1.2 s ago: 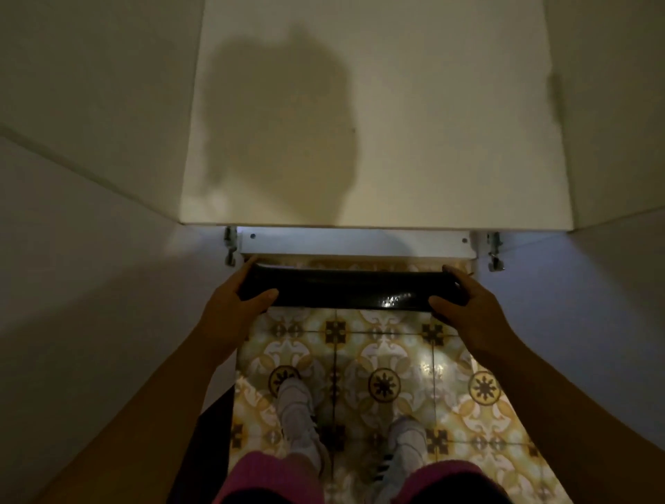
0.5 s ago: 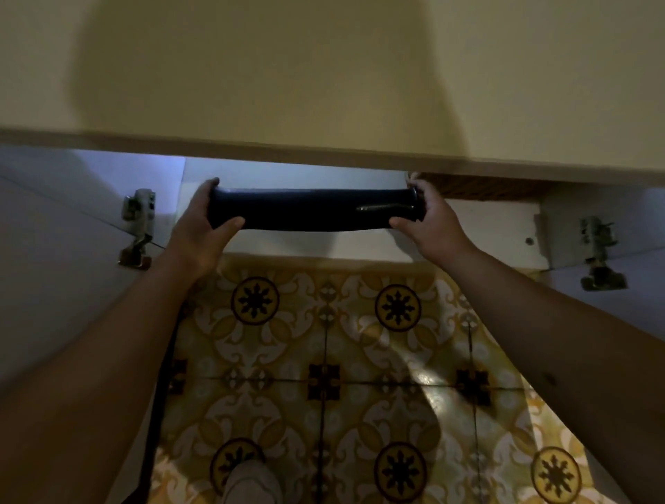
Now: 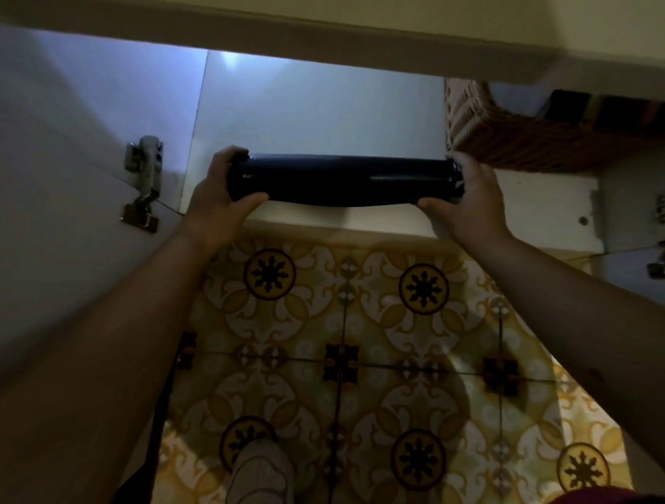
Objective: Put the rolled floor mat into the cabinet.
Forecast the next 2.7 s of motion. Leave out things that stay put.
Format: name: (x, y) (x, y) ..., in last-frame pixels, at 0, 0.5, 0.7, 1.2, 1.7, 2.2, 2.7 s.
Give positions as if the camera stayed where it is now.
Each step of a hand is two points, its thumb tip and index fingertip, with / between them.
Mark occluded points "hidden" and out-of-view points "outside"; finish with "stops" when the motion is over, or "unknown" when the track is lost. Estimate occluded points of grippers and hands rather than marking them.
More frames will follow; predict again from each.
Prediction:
black rolled floor mat: (345, 180) (339, 184) (334, 177) (303, 142) (284, 120) (248, 108) (245, 112)
left hand: (263, 196)/(246, 150) (264, 206)/(243, 162) (266, 212)/(237, 169) (261, 215)/(235, 186) (262, 211)/(228, 188) (271, 196)/(220, 173) (263, 199)/(214, 162)
right hand: (418, 198)/(448, 154) (386, 209)/(430, 188) (359, 178)/(412, 168) (310, 134)/(352, 119) (240, 171)/(277, 151) (243, 172)/(267, 139) (240, 172)/(263, 140)

